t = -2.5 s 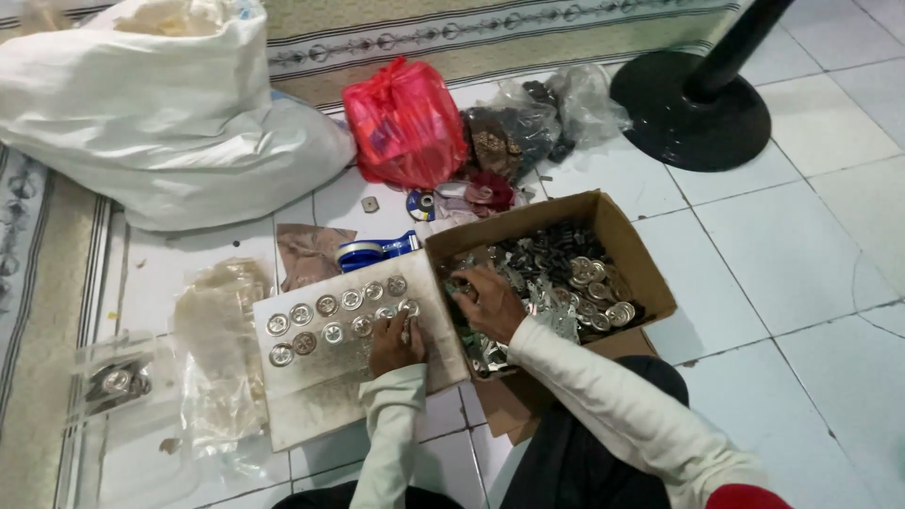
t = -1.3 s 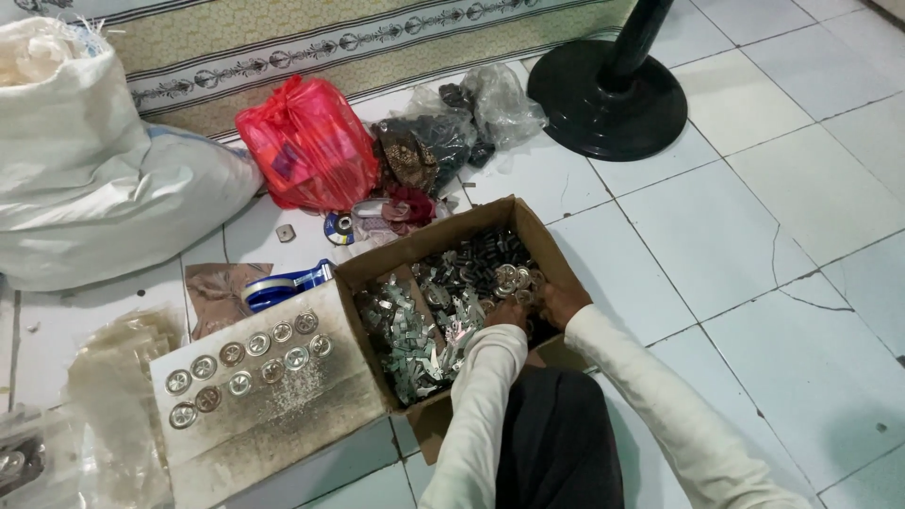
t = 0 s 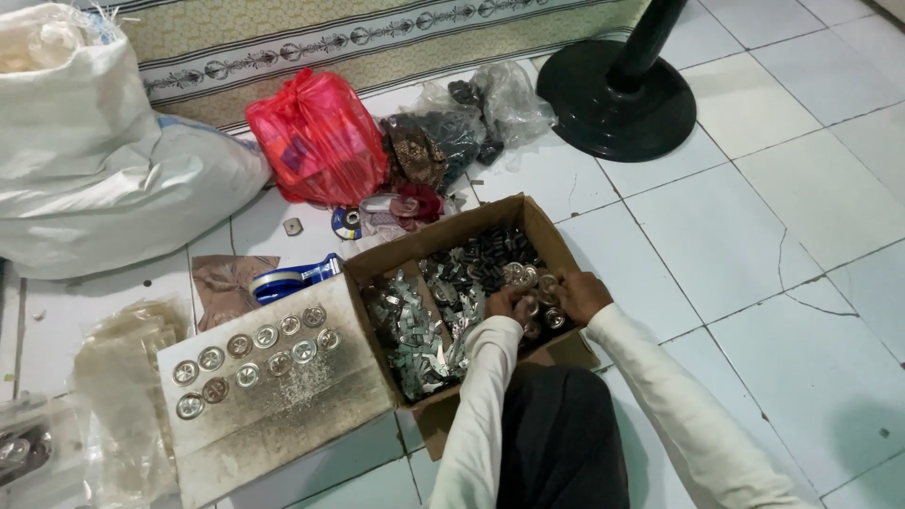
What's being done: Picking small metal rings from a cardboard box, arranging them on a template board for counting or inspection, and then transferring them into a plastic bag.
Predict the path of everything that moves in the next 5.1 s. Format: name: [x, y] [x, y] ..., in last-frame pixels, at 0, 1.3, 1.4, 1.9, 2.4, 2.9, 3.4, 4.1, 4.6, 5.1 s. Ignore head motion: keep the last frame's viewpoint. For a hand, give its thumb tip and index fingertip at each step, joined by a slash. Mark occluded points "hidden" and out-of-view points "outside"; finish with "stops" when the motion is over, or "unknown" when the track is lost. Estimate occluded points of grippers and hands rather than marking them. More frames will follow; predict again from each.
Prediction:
silver metal ring: hidden [210, 424] [206, 424] [223, 413] [203, 425] [185, 444] stops
silver metal ring: hidden [233, 415] [229, 417] [215, 427] stops
silver metal ring: hidden hidden hidden hidden hidden hidden hidden hidden [524, 301] [450, 325]
silver metal ring: hidden hidden hidden hidden hidden hidden hidden hidden [529, 294] [459, 316]
left hand: [530, 298]/[529, 291] [214, 415]/[207, 412] [211, 417]/[206, 415] [225, 408]/[213, 404] [209, 417]/[190, 413] [437, 331]/[437, 321] [510, 324]/[508, 319] [506, 318]/[508, 305] [501, 310]/[501, 298] [448, 327]/[443, 318]
right hand: [551, 285]/[555, 283] [253, 403]/[262, 390] [250, 401]/[258, 389] [254, 397]/[257, 391] [257, 401]/[258, 378] [498, 294]/[494, 283] [541, 300]/[533, 281] [550, 315]/[551, 307] [526, 293]/[529, 287] [458, 318]/[464, 315]

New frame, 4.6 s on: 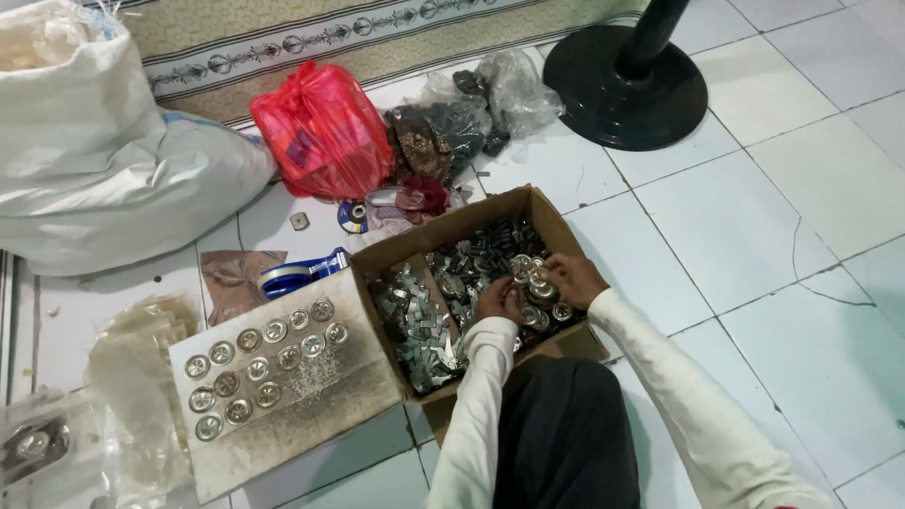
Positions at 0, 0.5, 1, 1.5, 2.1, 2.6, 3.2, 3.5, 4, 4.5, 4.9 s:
coppery metal ring: hidden [441, 321] [291, 377] [277, 381] [286, 371] [292, 379] stops
silver metal ring: [539, 280] [465, 304] [336, 353] [310, 365] [318, 364] stops
silver metal ring: [543, 274] [470, 298] [343, 346] [319, 357] [336, 351] [344, 353] stops
left hand: [514, 291]/[514, 279] [463, 307]/[457, 299] [314, 362]/[310, 357] [303, 364]/[298, 355] [308, 360]/[300, 356] [494, 304]/[491, 299] [530, 291]/[534, 281] [529, 299]/[534, 294] [538, 303]/[531, 306] [531, 278]/[529, 280] [530, 277]/[530, 286]
right hand: [540, 273]/[543, 267] [473, 297]/[479, 294] [350, 344]/[360, 334] [330, 347]/[339, 344] [355, 339]/[354, 326] [550, 272]/[557, 269] [560, 283]/[564, 284] [556, 279]/[552, 264] [558, 281]/[559, 279] [556, 274]/[549, 271] [533, 280]/[534, 267]

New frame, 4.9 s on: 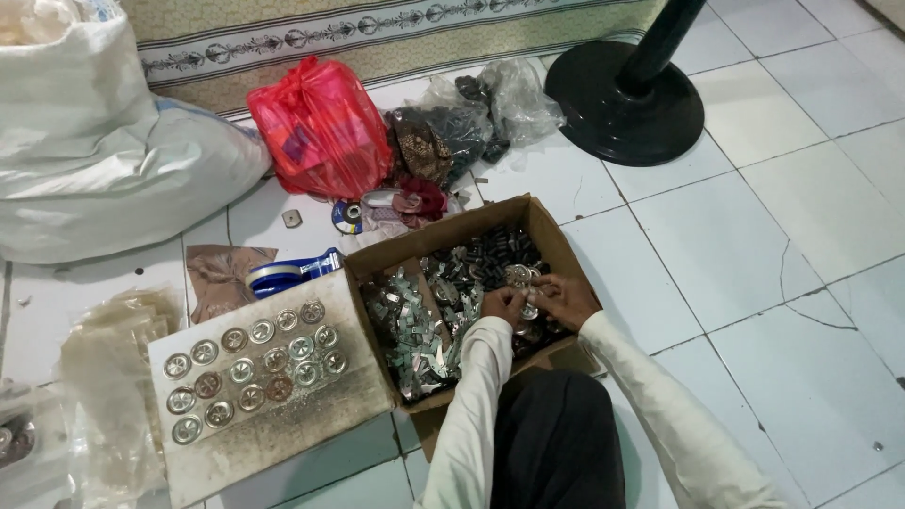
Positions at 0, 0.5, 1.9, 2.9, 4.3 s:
silver metal ring: hidden hidden [497, 295] [399, 350] [214, 436]
silver metal ring: hidden hidden hidden [416, 344] [227, 434]
silver metal ring: hidden hidden hidden [416, 343] [241, 430]
left hand: [524, 291]/[524, 301] [532, 301]/[529, 295] [501, 291]/[496, 288] [403, 347]/[398, 334] [224, 423]/[207, 423]
right hand: [528, 296]/[530, 282] [538, 298]/[541, 289] [541, 309]/[540, 292] [415, 344]/[422, 341] [260, 424]/[261, 402]

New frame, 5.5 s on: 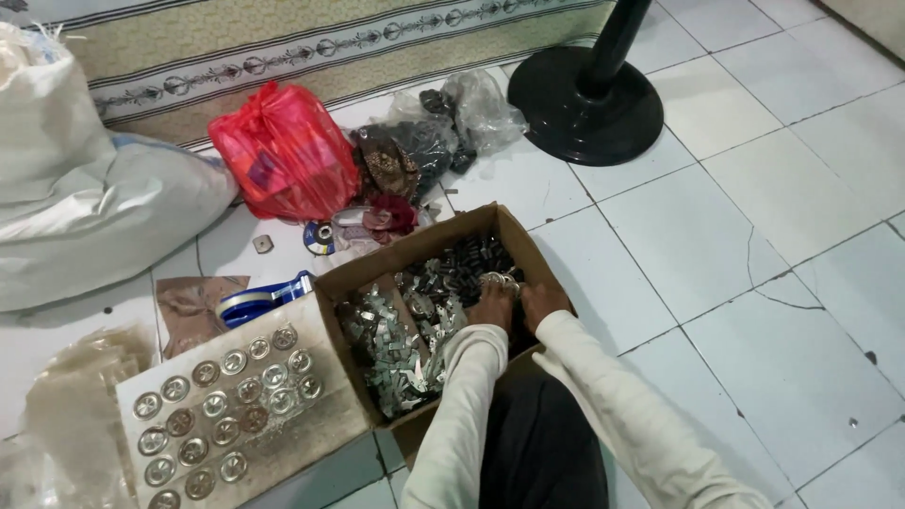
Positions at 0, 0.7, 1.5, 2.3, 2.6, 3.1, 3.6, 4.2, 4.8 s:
silver metal ring: hidden [480, 287] [456, 296] [448, 315] [405, 347] [290, 429] [293, 425] [271, 450] [271, 450]
silver metal ring: hidden hidden hidden [511, 299] [461, 310] [299, 430] stops
silver metal ring: hidden hidden hidden [518, 292] [469, 303] [315, 417] [315, 413] [333, 410] [330, 418]
left hand: [502, 307]/[510, 291] [480, 282]/[481, 281] [455, 294]/[447, 286] [452, 311]/[452, 307] [404, 344]/[405, 339] [294, 420]/[289, 417] [291, 420]/[277, 414] [290, 457]/[286, 454] outside
right hand: [529, 313]/[528, 296] [512, 308]/[513, 304] [487, 321]/[495, 309] [503, 292]/[508, 284] [463, 302]/[467, 297] [315, 421]/[314, 407] [314, 408]/[316, 391] [329, 400]/[322, 383] [251, 429]/[241, 416]

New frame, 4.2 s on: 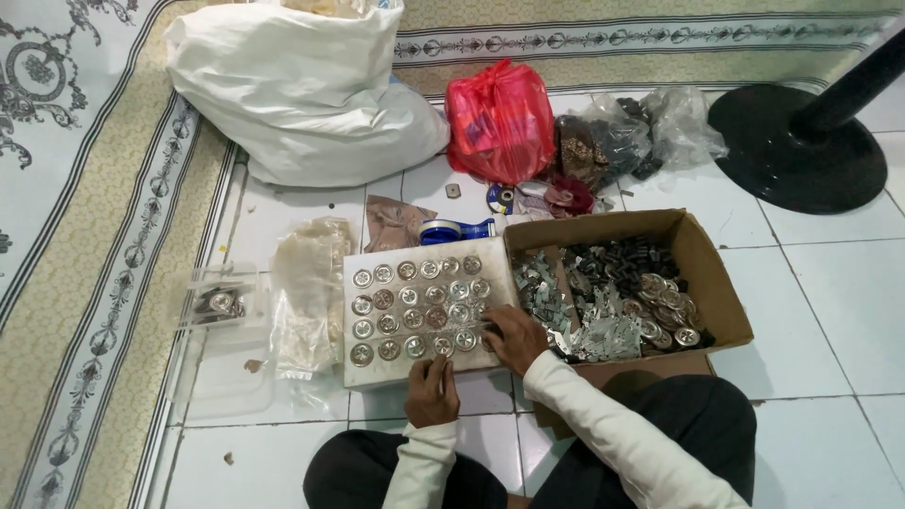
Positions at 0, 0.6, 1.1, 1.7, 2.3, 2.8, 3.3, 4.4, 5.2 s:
small clear plastic bag: hidden [292, 349] [292, 349] [298, 348] [301, 427] [402, 383] [420, 381] [440, 426] [423, 435]
left hand: [447, 363]/[446, 358] [325, 369]/[321, 365] [320, 381]/[310, 380] [306, 390]/[309, 377] [295, 434]/[313, 401] [343, 409]/[360, 390] [361, 410]/[348, 402] [419, 425]/[418, 417] [402, 435]/[405, 421]
right hand: [482, 332]/[482, 316] [429, 326]/[424, 314] [330, 342]/[316, 332] [321, 345]/[300, 339] [376, 352]/[373, 320] [453, 351]/[444, 332] [469, 360]/[466, 335] [446, 421]/[447, 403] [467, 279]/[475, 261]

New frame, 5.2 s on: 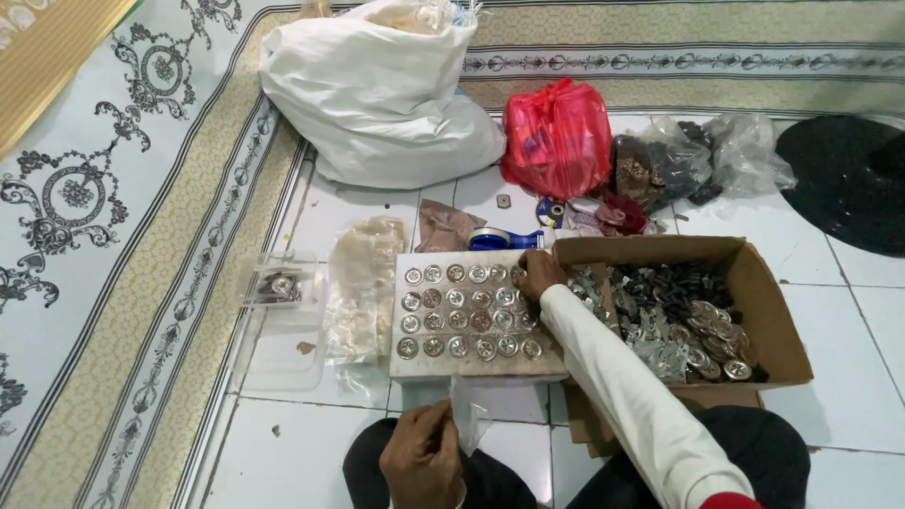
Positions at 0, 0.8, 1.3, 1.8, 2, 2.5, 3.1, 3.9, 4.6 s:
silver metal ring: [455, 273] [455, 273] [455, 273] [455, 273] [455, 273] [455, 273] [455, 273] [459, 351] hidden
silver metal ring: [478, 273] [478, 273] [478, 273] [478, 273] [478, 273] [478, 273] [471, 267] [460, 349] hidden
silver metal ring: [499, 273] [497, 272] [499, 279] [486, 358] [475, 370] hidden hidden hidden hidden
silver metal ring: [519, 274] [500, 271] [502, 277] [488, 355] [477, 367] hidden hidden hidden hidden
small clear plastic bag: [468, 414] [461, 414] [461, 406] [480, 402] [479, 404] [465, 404] [457, 405] [463, 396] [471, 401]
left hand: [446, 414]/[450, 401] [441, 413]/[443, 403] [442, 400]/[439, 388] [460, 375]/[459, 365] [468, 375]/[469, 362] [444, 390]/[442, 378] [438, 394]/[434, 381] [442, 386]/[442, 375] [446, 393]/[445, 382]
right hand: [511, 282]/[521, 265] [490, 281]/[493, 256] [489, 279]/[497, 271] [486, 368]/[490, 342] [474, 373]/[481, 357] [496, 275]/[494, 265] [465, 275]/[469, 251] [465, 352]/[457, 326] [462, 280]/[460, 269]

